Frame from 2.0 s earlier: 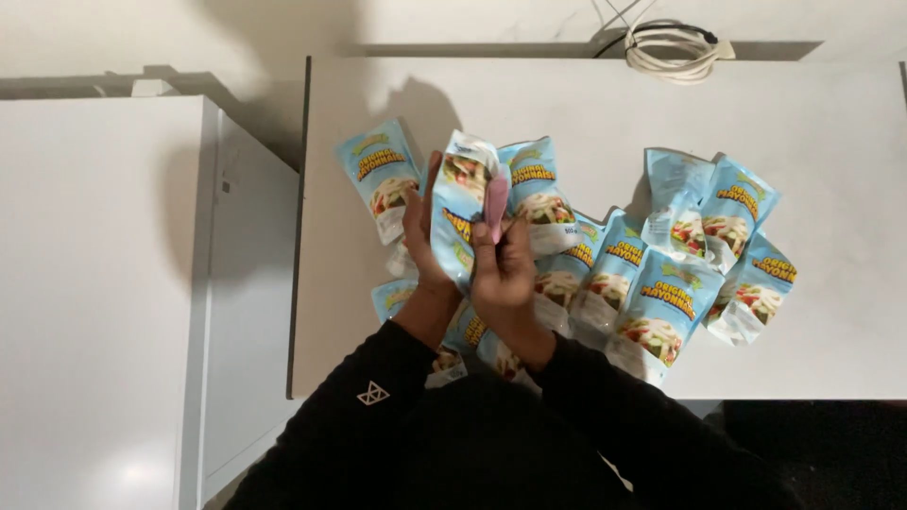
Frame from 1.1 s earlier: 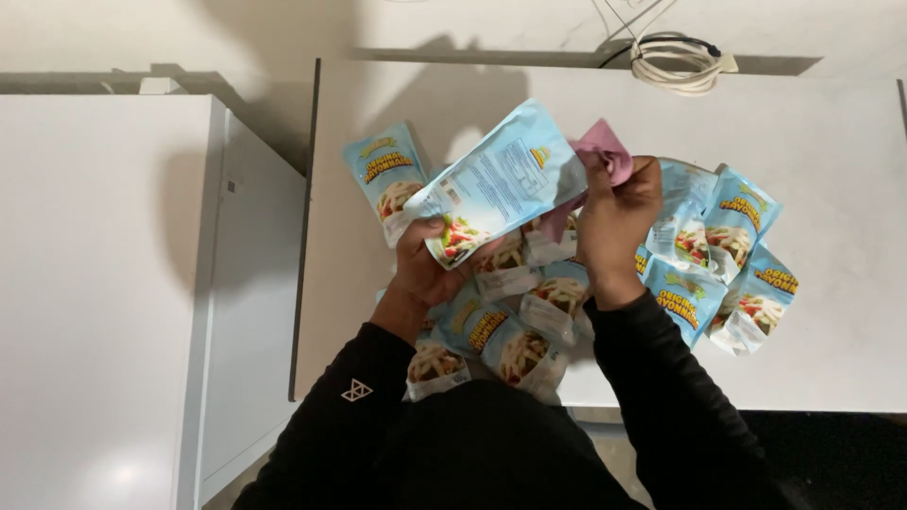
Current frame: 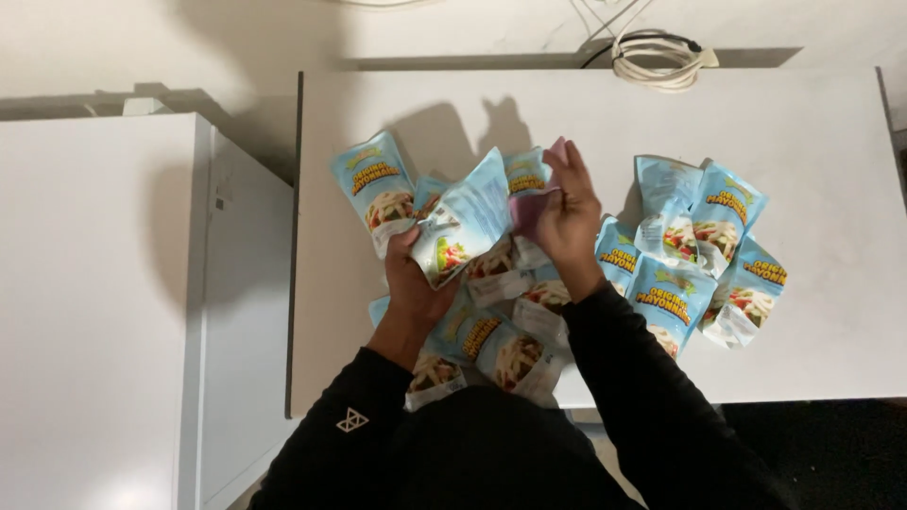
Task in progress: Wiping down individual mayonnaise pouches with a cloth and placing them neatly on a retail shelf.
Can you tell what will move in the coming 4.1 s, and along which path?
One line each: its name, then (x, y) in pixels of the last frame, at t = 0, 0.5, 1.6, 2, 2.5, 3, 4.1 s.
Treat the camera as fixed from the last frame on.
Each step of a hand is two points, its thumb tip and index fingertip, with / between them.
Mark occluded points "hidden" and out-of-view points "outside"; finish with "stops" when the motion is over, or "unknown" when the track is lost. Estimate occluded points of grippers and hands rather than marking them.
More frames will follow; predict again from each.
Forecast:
pink cloth: (536, 203) (517, 183) (514, 242) (513, 260) (538, 262) (521, 267) (509, 73)
light blue mayonnaise pouch: (463, 220) (463, 203) (486, 240) (490, 223) (492, 203) (501, 207) hidden
left hand: (410, 229)/(437, 214) (432, 206)/(448, 177) (480, 170)/(475, 184) (489, 192)/(487, 186) (478, 159)/(479, 154) (513, 161)/(509, 152) unknown
right hand: (551, 193)/(527, 157) (527, 207)/(527, 161) (484, 266)/(485, 271) (484, 270)/(485, 257) (538, 215)/(545, 256) (518, 244)/(510, 237) (450, 87)/outside

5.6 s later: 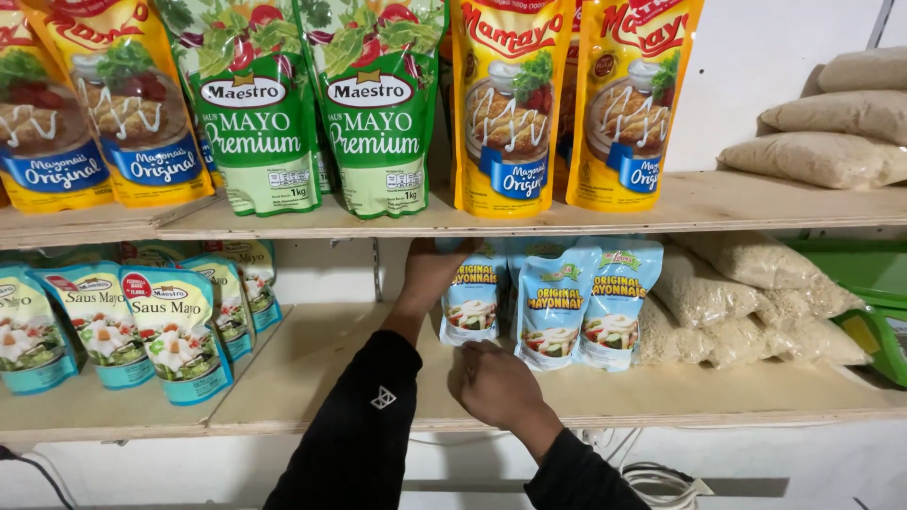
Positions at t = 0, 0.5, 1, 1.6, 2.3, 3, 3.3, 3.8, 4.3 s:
pink cloth: hidden hidden hidden (499, 439) outside outside outside outside outside
left hand: (478, 249)/(464, 242) (458, 340)/(459, 317) (469, 343)/(460, 321) (480, 406)/(478, 382) outside outside outside outside outside
right hand: (458, 366)/(463, 367) (463, 360)/(465, 355) (465, 366)/(465, 360) (491, 459)/(480, 434) outside outside outside outside outside

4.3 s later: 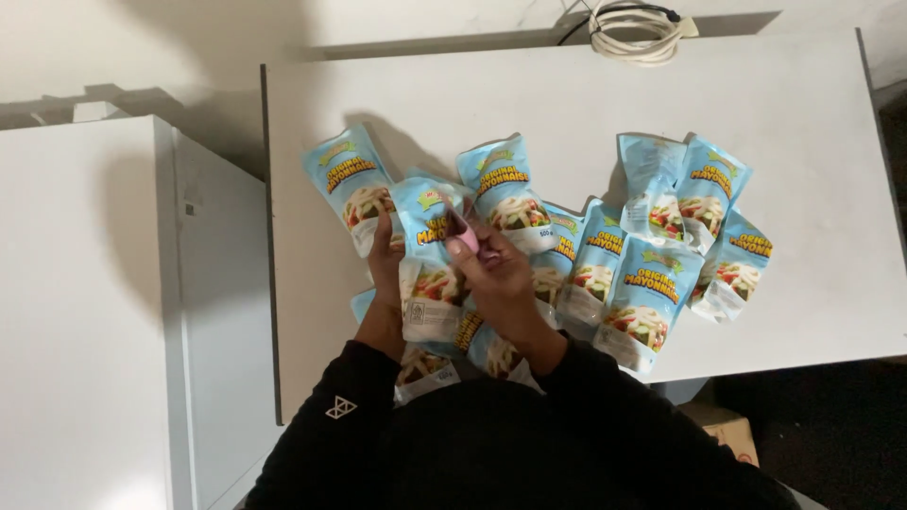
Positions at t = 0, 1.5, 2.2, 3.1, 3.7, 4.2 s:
pink cloth: (465, 237) (461, 208) (464, 188) (460, 211) (493, 165) (406, 306)
light blue mayonnaise pouch: (432, 262) (422, 260) (443, 255) (455, 254) (471, 243) (449, 234)
left hand: (397, 233)/(388, 209) (410, 293)/(428, 274) (421, 254)/(460, 239) (413, 208)/(471, 213) (420, 230)/(461, 220) (425, 217)/(449, 201)
right hand: (440, 242)/(455, 229) (445, 279)/(420, 245) (481, 218)/(475, 208) (463, 211)/(458, 196) (503, 177)/(494, 174) (419, 306)/(403, 311)

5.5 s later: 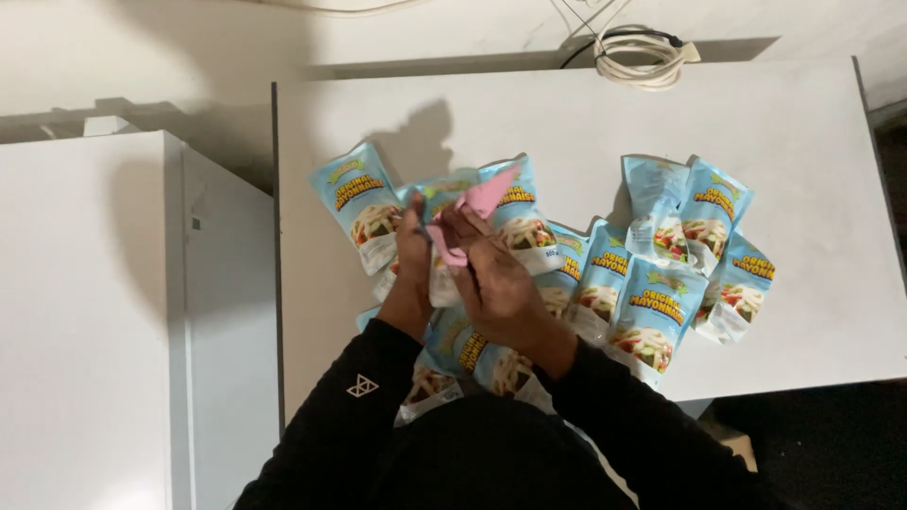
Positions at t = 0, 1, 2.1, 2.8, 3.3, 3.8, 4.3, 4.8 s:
pink cloth: (475, 205) (452, 235) (488, 225) (516, 189) (447, 292) (458, 255) (438, 258) (495, 220)
light blue mayonnaise pouch: (442, 234) (408, 213) (425, 202) (461, 250) (463, 232) (443, 226) (449, 231) (460, 262)
left hand: (408, 198)/(433, 196) (368, 179)/(419, 167) (392, 181)/(352, 172) (419, 192)/(460, 181) (426, 197)/(446, 206) (417, 182)/(441, 199) (411, 205)/(415, 198) (455, 206)/(465, 207)
right hand: (447, 259)/(445, 247) (471, 268)/(466, 251) (479, 241)/(498, 194) (536, 187)/(531, 186) (444, 293)/(436, 285) (442, 281)/(422, 241) (430, 294)/(414, 263) (464, 264)/(448, 228)

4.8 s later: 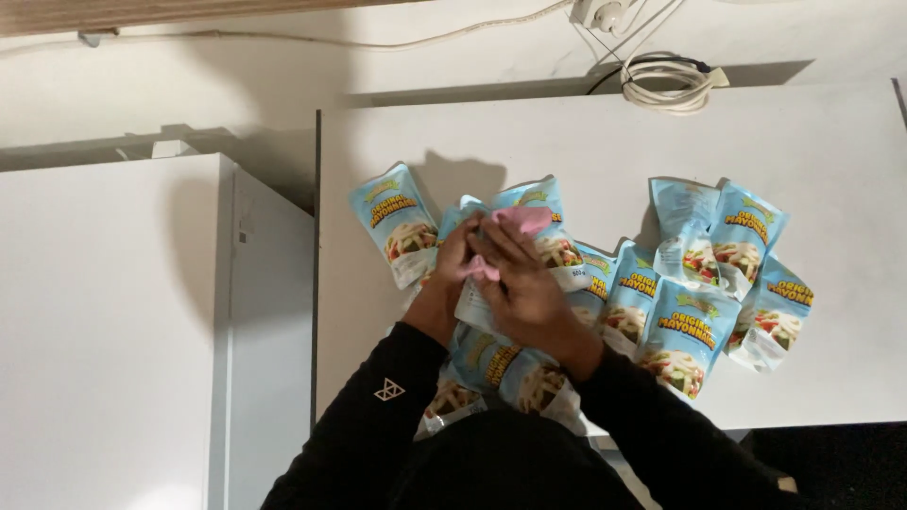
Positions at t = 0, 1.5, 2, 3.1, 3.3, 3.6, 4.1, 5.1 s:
pink cloth: (510, 231) (511, 323) (510, 321) (511, 93) outside outside outside outside
light blue mayonnaise pouch: (479, 276) (497, 229) (482, 236) hidden hidden hidden hidden hidden
left hand: (475, 221)/(484, 222) (483, 173)/(483, 172) (452, 171)/(462, 170) unknown
right hand: (479, 273)/(464, 239) (489, 256)/(502, 284) (494, 277)/(486, 258) (435, 36)/outside outside outside outside outside

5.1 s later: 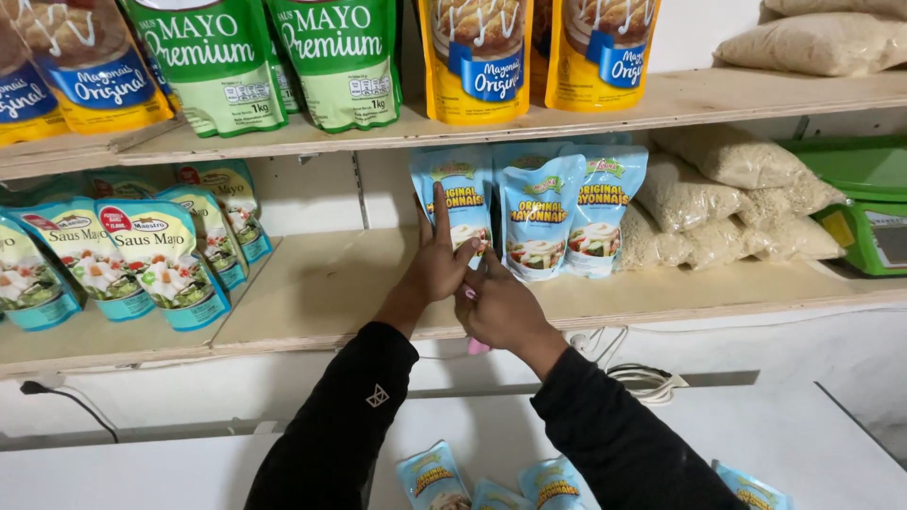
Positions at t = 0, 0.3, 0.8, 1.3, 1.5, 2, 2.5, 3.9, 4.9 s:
pink cloth: (475, 329) (496, 325) (500, 317) (497, 318) (500, 314) (498, 314) (505, 310) outside outside
light blue mayonnaise pouch: (537, 218) (531, 215) (522, 206) (525, 214) (525, 210) (523, 212) (524, 201) (538, 238) hidden
left hand: (479, 234)/(439, 179) (485, 246)/(431, 180) (484, 259)/(444, 189) (481, 242)/(443, 182) (501, 203)/(475, 171) (512, 168)/(496, 155) (513, 192)/(505, 169) outside (456, 469)/(481, 457)
right hand: (464, 300)/(461, 277) (516, 297)/(523, 226) (509, 273)/(507, 220) (515, 281)/(504, 222) (513, 291)/(501, 238) (511, 289)/(505, 236) (526, 289)/(509, 231) outside outside

